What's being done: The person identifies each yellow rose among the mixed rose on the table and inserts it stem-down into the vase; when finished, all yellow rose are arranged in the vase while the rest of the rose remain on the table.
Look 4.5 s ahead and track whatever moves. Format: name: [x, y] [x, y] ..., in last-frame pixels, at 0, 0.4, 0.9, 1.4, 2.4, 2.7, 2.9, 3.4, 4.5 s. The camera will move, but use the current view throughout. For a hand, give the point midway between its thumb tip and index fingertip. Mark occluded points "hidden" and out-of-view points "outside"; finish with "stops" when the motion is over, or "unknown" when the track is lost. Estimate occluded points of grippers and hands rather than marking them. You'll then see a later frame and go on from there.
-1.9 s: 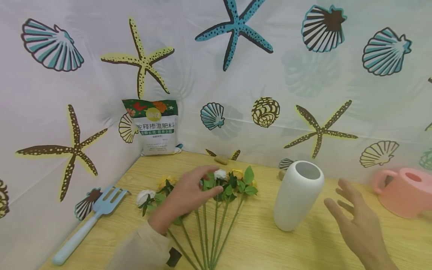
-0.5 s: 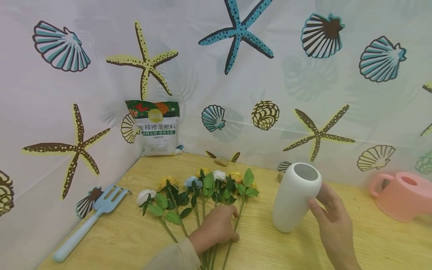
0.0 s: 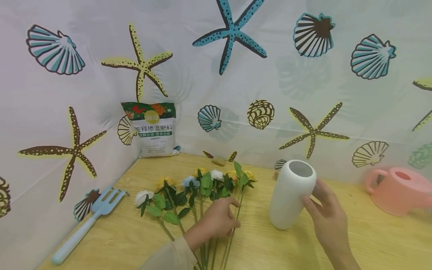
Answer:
yellow rose: [242, 194] [256, 155] [284, 88] [292, 86] [290, 114] [290, 114] [288, 117] [293, 125] [296, 149]
left hand: [234, 210] [248, 171] [277, 120] [286, 115] [282, 141] [280, 139] [279, 139] [282, 149] [274, 158]

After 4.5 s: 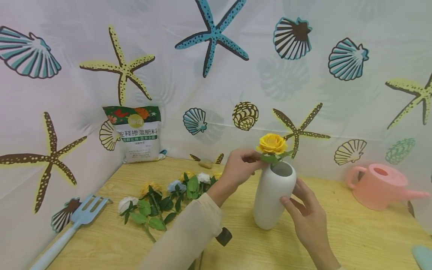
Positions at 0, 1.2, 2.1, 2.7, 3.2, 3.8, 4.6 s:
yellow rose: [273, 150] [290, 163] stops
yellow rose: hidden [213, 198] [225, 152] [249, 96] [257, 104] [264, 121] [262, 129]
left hand: [258, 159] [206, 206] [223, 170] [251, 126] [256, 128] [257, 144] [258, 146]

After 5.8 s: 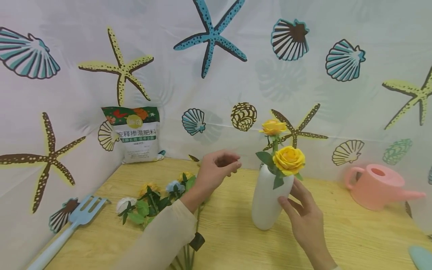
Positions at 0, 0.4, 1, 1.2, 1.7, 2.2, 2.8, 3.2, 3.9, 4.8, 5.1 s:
yellow rose: [188, 181] [188, 181] [188, 181] [188, 181] [188, 189] [187, 190] [188, 190] [188, 188] [195, 181] [250, 101] [253, 90]
left hand: [233, 160] [203, 173] [184, 197] [184, 200] [187, 204] [190, 206] [194, 205] [194, 203] [193, 189] [248, 131] [255, 120]

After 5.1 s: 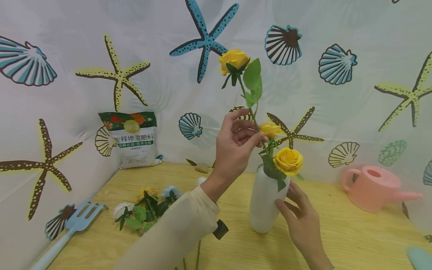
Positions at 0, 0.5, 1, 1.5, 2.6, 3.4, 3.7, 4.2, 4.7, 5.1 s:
yellow rose: [246, 94] [245, 98] [239, 103] [251, 119] [256, 132] [259, 139] stops
left hand: [250, 123] [250, 125] [242, 127] [249, 140] [254, 153] [249, 157] [244, 158] [212, 176] [176, 186] [161, 198]

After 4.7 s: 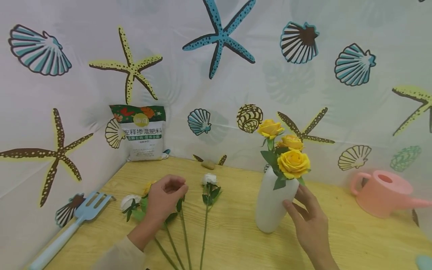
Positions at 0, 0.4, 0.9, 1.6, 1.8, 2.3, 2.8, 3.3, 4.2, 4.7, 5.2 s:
yellow rose: [149, 189] [149, 189] [149, 189] [159, 204] [159, 203] [156, 202] [157, 197] [161, 191] [245, 138] [244, 110] [261, 110]
left hand: [184, 182] [169, 193] [166, 201] [168, 206] [167, 206] [168, 204] [168, 198] [166, 187] [236, 150] [244, 122] [257, 123]

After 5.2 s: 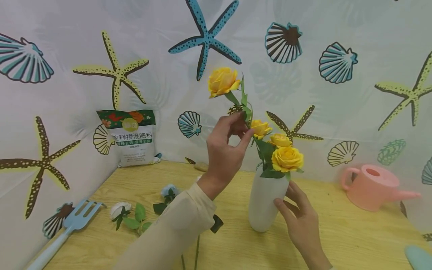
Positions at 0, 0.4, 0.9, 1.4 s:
yellow rose: [242, 111] [249, 126] [246, 135] [251, 140]
left hand: [243, 123] [249, 138] [244, 148] [248, 153]

